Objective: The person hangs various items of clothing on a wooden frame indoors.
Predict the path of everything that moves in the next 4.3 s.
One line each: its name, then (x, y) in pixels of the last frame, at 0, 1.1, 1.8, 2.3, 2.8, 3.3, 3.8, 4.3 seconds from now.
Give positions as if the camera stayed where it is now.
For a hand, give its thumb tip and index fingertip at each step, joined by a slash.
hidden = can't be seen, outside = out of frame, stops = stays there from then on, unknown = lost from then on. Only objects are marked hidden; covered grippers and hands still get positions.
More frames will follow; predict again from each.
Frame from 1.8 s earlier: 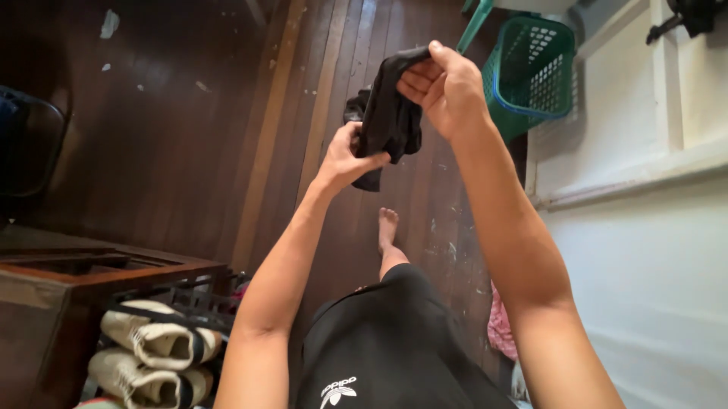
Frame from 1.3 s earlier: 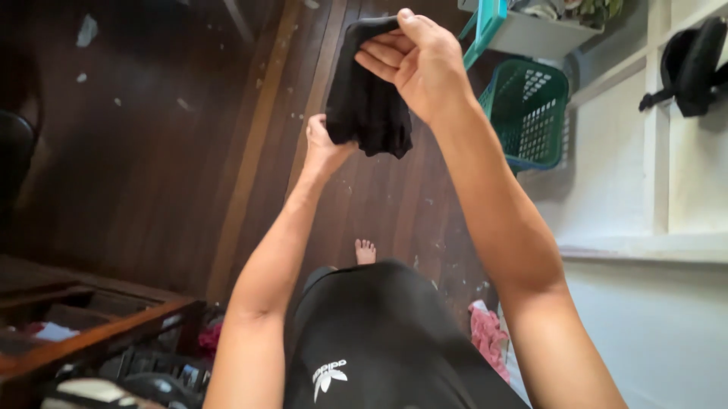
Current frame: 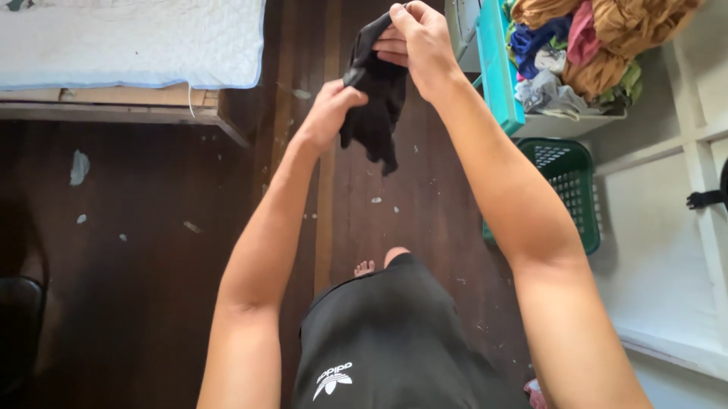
black T-shirt: (377, 100) outside outside outside outside outside outside outside
left hand: (363, 99)/(368, 102) outside outside outside outside outside outside outside
right hand: (397, 6)/(393, 23) outside outside outside outside outside outside outside

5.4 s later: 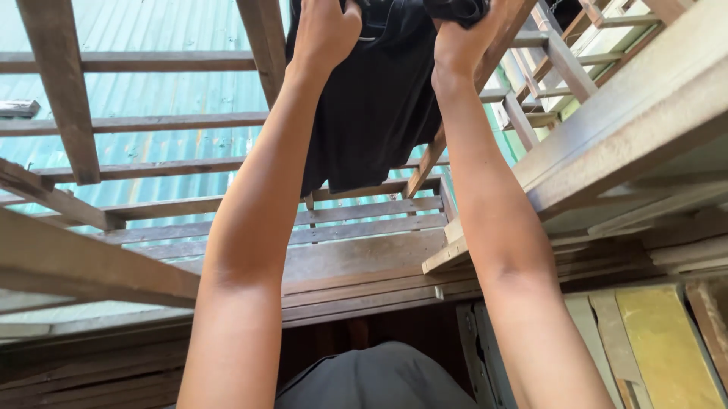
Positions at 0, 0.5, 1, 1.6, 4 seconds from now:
black T-shirt: (370, 91) (377, 98) (388, 90) stops

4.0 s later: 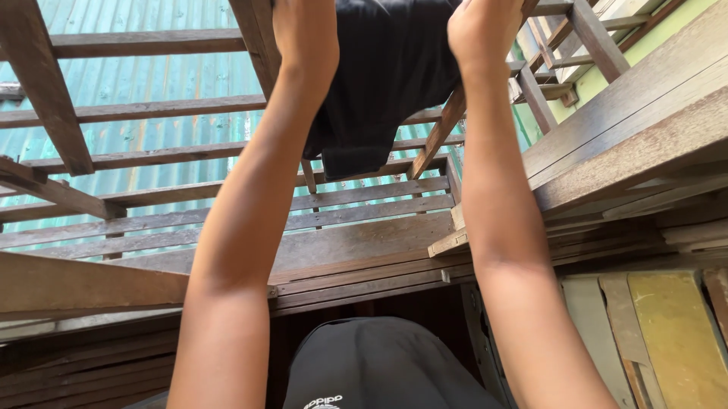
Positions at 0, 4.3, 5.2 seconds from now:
left hand: (308, 4)/(312, 3) (319, 15)/(323, 29) (299, 92)/(301, 30)

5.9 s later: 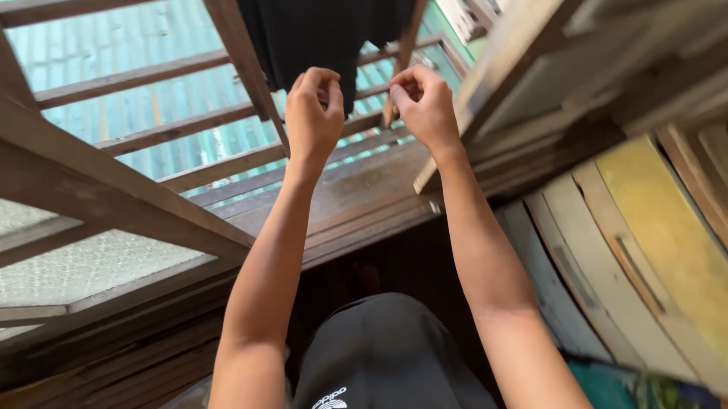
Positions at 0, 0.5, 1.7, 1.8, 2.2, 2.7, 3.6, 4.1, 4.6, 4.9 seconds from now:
left hand: (334, 81)/(334, 75) (491, 215)/(496, 214) outside outside outside outside outside outside outside unknown
right hand: (397, 84)/(398, 85) (539, 233)/(534, 230) outside outside outside outside outside unknown

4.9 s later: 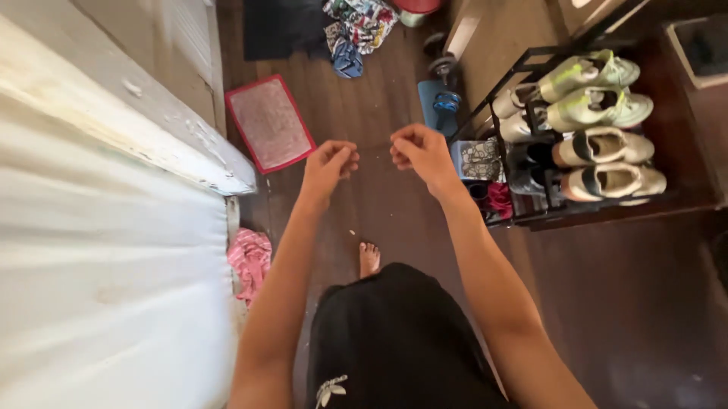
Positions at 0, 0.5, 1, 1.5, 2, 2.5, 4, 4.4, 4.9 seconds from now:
dark charcoal garment: (287, 28) (287, 28) (287, 28) (287, 28) (287, 28) (287, 28) (291, 36) (287, 12) outside
left hand: (346, 154)/(352, 152) (334, 64)/(341, 66) outside outside outside outside (316, 48)/(316, 50) (312, 29)/(309, 25) outside
right hand: (398, 145)/(395, 144) (378, 42)/(375, 43) outside outside outside outside (320, 53)/(319, 49) (316, 13)/(317, 13) outside

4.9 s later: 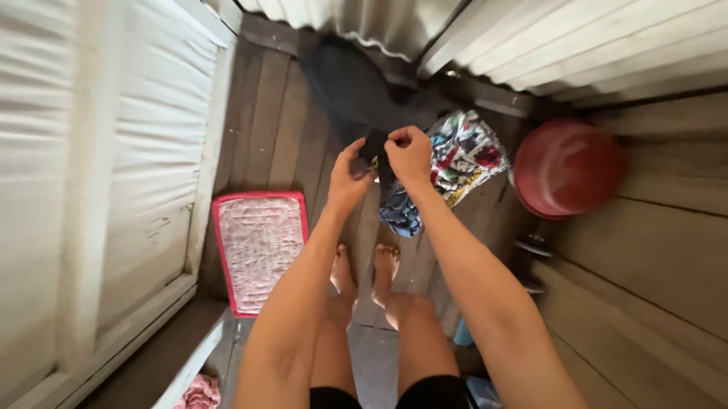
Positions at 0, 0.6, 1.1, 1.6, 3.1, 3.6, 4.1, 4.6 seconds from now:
dark charcoal garment: (364, 102) (385, 213) (303, 309) outside outside outside outside outside
left hand: (373, 174)/(362, 141) (395, 233)/(364, 148) (297, 369)/(271, 320) outside outside outside outside outside
right hand: (392, 140)/(395, 137) (388, 159)/(391, 151) (196, 391)/(206, 324) outside outside outside outside outside

